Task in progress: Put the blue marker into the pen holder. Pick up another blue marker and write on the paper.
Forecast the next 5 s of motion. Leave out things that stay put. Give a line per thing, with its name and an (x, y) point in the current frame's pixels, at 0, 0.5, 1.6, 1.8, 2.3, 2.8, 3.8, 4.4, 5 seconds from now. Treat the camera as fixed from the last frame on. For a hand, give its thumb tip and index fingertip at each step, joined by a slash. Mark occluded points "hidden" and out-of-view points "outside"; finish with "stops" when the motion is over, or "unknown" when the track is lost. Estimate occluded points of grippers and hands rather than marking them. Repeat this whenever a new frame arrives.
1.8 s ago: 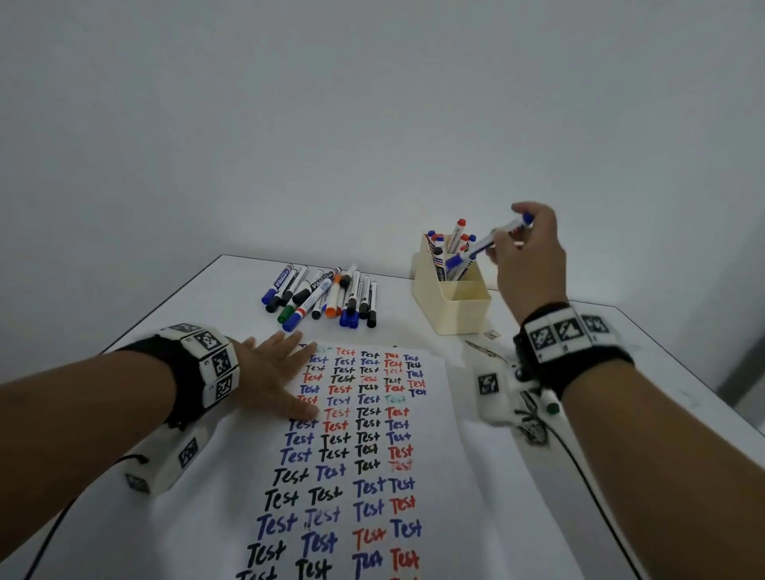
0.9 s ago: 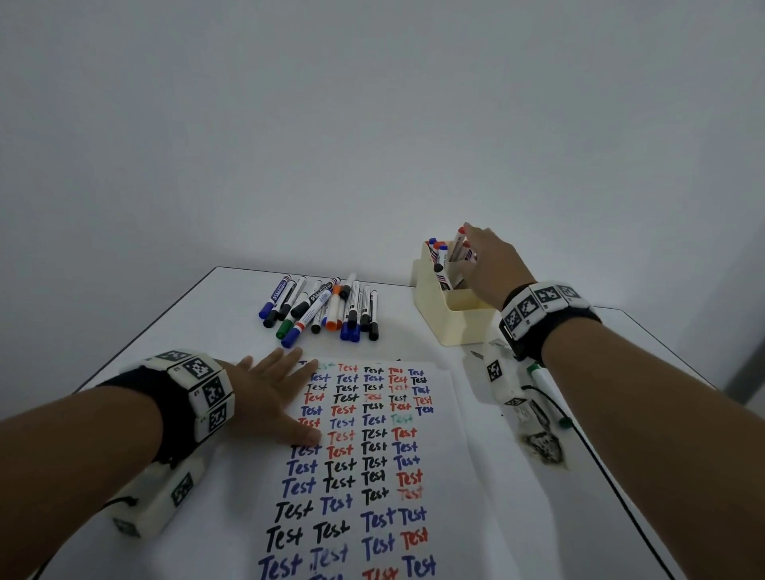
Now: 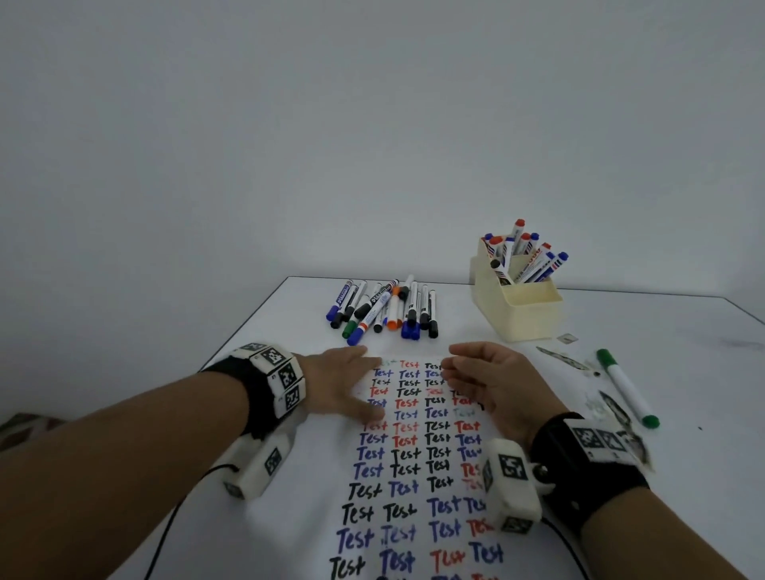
blue marker with red band: (369, 318) (379, 309) (432, 332) (455, 339) (469, 342) (470, 345) (469, 344) (469, 344) (530, 345)
blue marker cap: (355, 337) hidden (389, 342) (409, 347) hidden hidden (327, 348) (324, 351) (321, 353)
left hand: (387, 415)/(377, 359) (370, 329)/(360, 329) (398, 342)/(413, 326) (423, 350)/(435, 337) (445, 349)/(426, 354) (451, 348)/(427, 361) (326, 353)/(328, 345) (374, 391)/(375, 341) (385, 444)/(381, 366)
right hand: (456, 363)/(451, 354) (453, 360)/(452, 348) (459, 337)/(460, 326) (470, 331)/(462, 335) (470, 336)/(460, 340) (472, 337)/(460, 346) (478, 337)/(467, 348) (481, 335)/(473, 342) (502, 358)/(508, 351)

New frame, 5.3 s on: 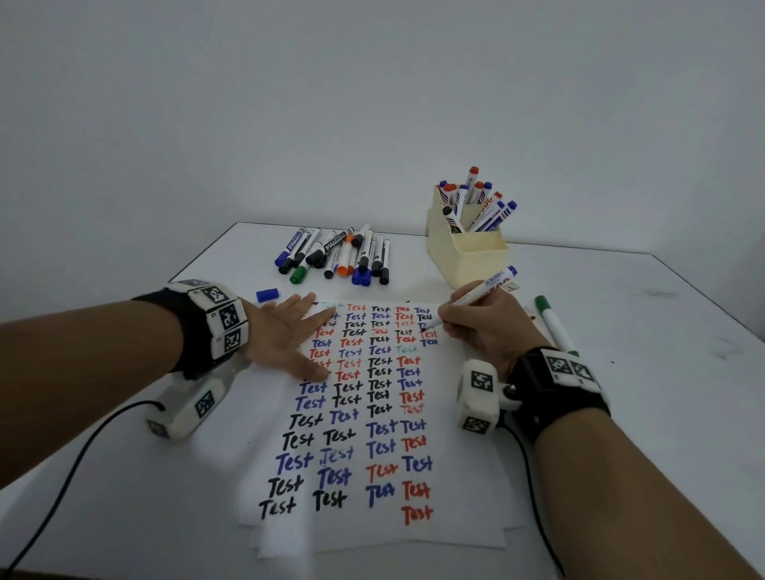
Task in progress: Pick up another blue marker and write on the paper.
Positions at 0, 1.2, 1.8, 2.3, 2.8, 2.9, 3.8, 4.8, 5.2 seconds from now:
blue marker with red band: (472, 297) (477, 315) (479, 314) (485, 312) (488, 311) (486, 312) (447, 314) (432, 304) (429, 305)
blue marker cap: (268, 294) (268, 294) (268, 294) (268, 294) (268, 294) (268, 294) (268, 294) (366, 299) (368, 301)
left hand: (331, 380)/(331, 311) (330, 381)/(332, 310) (329, 380)/(331, 310) (331, 381)/(331, 310) (331, 380)/(331, 311) (331, 380)/(332, 311) (331, 365)/(333, 303) (362, 303)/(369, 294) (364, 304)/(371, 298)
right hand: (441, 313)/(449, 303) (442, 324)/(444, 329) (446, 326)/(450, 331) (452, 326)/(455, 329) (456, 326)/(461, 330) (455, 324)/(459, 328) (432, 314)/(430, 313) (437, 307)/(423, 296) (433, 308)/(421, 296)

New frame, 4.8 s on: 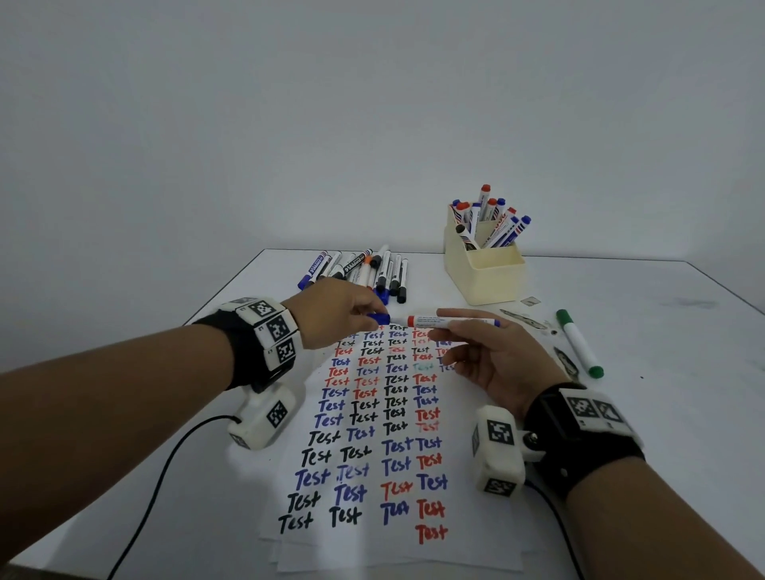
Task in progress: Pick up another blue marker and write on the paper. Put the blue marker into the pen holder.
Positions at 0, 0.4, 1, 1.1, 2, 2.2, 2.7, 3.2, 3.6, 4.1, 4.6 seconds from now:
blue marker with red band: (445, 322) (442, 322) (444, 321) (444, 320) (448, 324) (446, 323) (482, 243) (488, 208) hidden hidden hidden
blue marker cap: (380, 318) (382, 320) (392, 314) (393, 315) (398, 327) (396, 328) (445, 269) hidden hidden hidden hidden
left hand: (377, 323)/(384, 313) (378, 324)/(386, 317) (390, 312)/(398, 310) (390, 311)/(398, 311) (361, 374)/(340, 322) (351, 392)/(338, 324) stops
right hand: (450, 325)/(436, 314) (446, 325)/(433, 314) (450, 323)/(437, 313) (451, 320)/(438, 312) (459, 317)/(451, 319) (460, 317)/(456, 318) (486, 229)/(502, 211) (495, 193)/(495, 177) (478, 246)/(487, 204) (422, 270)/(409, 258) (411, 290)/(425, 294)

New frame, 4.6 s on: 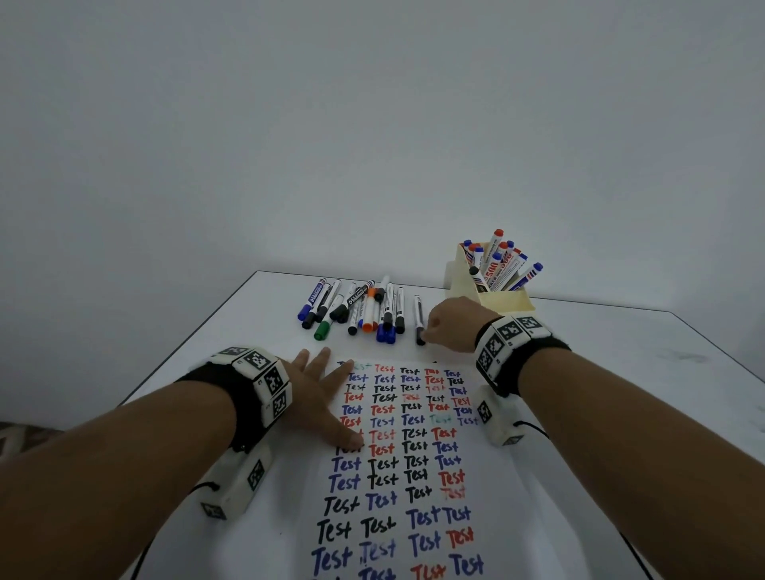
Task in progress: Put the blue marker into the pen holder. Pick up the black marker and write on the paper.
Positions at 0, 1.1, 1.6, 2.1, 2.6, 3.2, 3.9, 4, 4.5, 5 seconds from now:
black marker with white barrel: (418, 319) (434, 303) (493, 371) (476, 378) (485, 375) (485, 372) (482, 377) (482, 376) (509, 371) (514, 382)
black marker cap: (420, 336) (437, 333) (451, 392) (430, 385) (407, 367) (382, 348) (317, 346) (317, 347) (313, 354) (313, 354)
left hand: (361, 448)/(346, 363) (359, 447)/(346, 362) (367, 449)/(350, 362) (404, 401)/(382, 350) (455, 381)/(434, 385) (386, 359)/(398, 329) (318, 354)/(319, 334) (328, 352)/(321, 331) (356, 472)/(358, 377) (360, 478)/(360, 376)
right hand: (423, 330)/(435, 334) (434, 317)/(447, 287) (486, 367)/(478, 371) (475, 383)/(484, 375) (480, 383)/(480, 372) (486, 371)/(485, 367) (481, 373)/(480, 372) (480, 371)/(480, 371) (500, 364)/(501, 366) (474, 406)/(490, 401)

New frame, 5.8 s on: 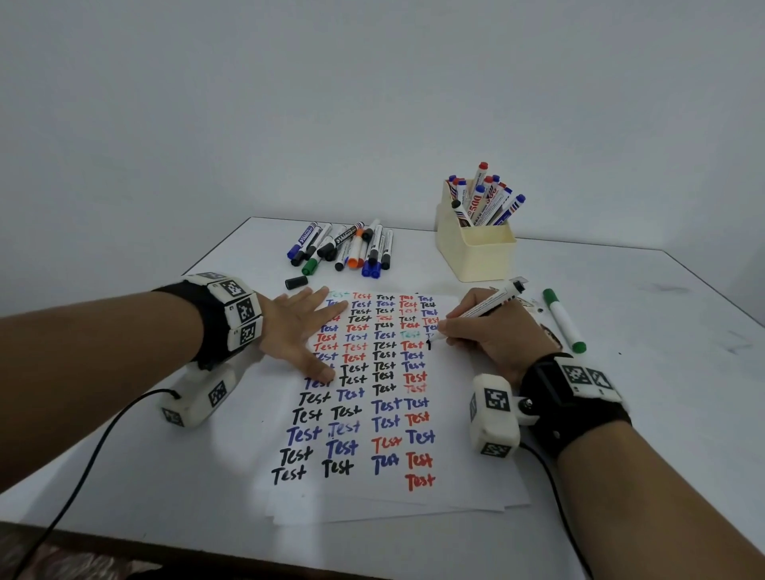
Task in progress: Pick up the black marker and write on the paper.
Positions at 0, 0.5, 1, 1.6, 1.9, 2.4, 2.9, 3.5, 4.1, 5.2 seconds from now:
black marker with white barrel: (482, 307) (485, 307) (489, 307) (492, 305) (493, 296) (471, 303) (462, 299) (457, 286) (450, 294) (443, 298)
black marker cap: (296, 282) (296, 282) (296, 282) (296, 282) (296, 282) (296, 282) (298, 281) (379, 281) (397, 290) (396, 307)
left hand: (336, 380)/(343, 305) (336, 381)/(344, 305) (336, 381)/(343, 305) (334, 381)/(343, 305) (334, 383)/(344, 306) (344, 351)/(337, 298) (303, 288)/(297, 286) (379, 288)/(381, 282) (392, 288)/(398, 289) (353, 347)/(338, 287)
right hand: (439, 327)/(453, 326) (448, 327)/(462, 327) (450, 330)/(466, 327) (455, 328)/(470, 325) (452, 307)/(464, 301) (450, 305)/(451, 296) (459, 298)/(458, 290) (460, 284)/(457, 281) (450, 291)/(452, 290) (452, 291)/(449, 289)

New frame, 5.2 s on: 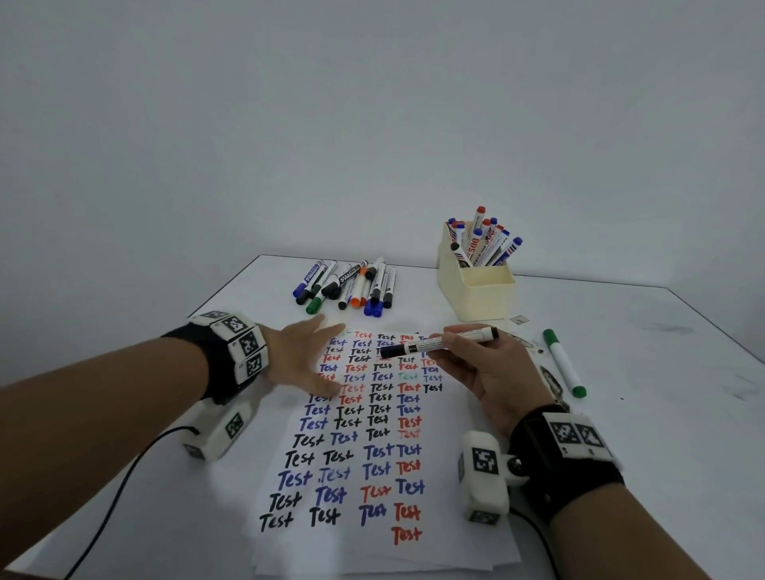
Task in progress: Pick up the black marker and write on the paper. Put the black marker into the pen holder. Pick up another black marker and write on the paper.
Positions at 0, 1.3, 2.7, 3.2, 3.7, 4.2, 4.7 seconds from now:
black marker with white barrel: (439, 342) (492, 234) hidden hidden hidden hidden hidden
black marker with black label: (344, 279) (344, 279) (344, 279) (344, 279) (346, 273) (374, 274) (419, 327)
left hand: (350, 391)/(340, 327) (339, 403)/(336, 335) (338, 405)/(339, 337) (328, 292)/(328, 281) (332, 281)/(335, 278) (331, 280)/(343, 275) (393, 324)/(396, 319)
right hand: (447, 335)/(446, 333) (501, 219)/(504, 196) (438, 333)/(433, 330) (429, 336)/(420, 333) (429, 335)/(421, 332) (428, 325)/(428, 317) (441, 316)/(443, 323)

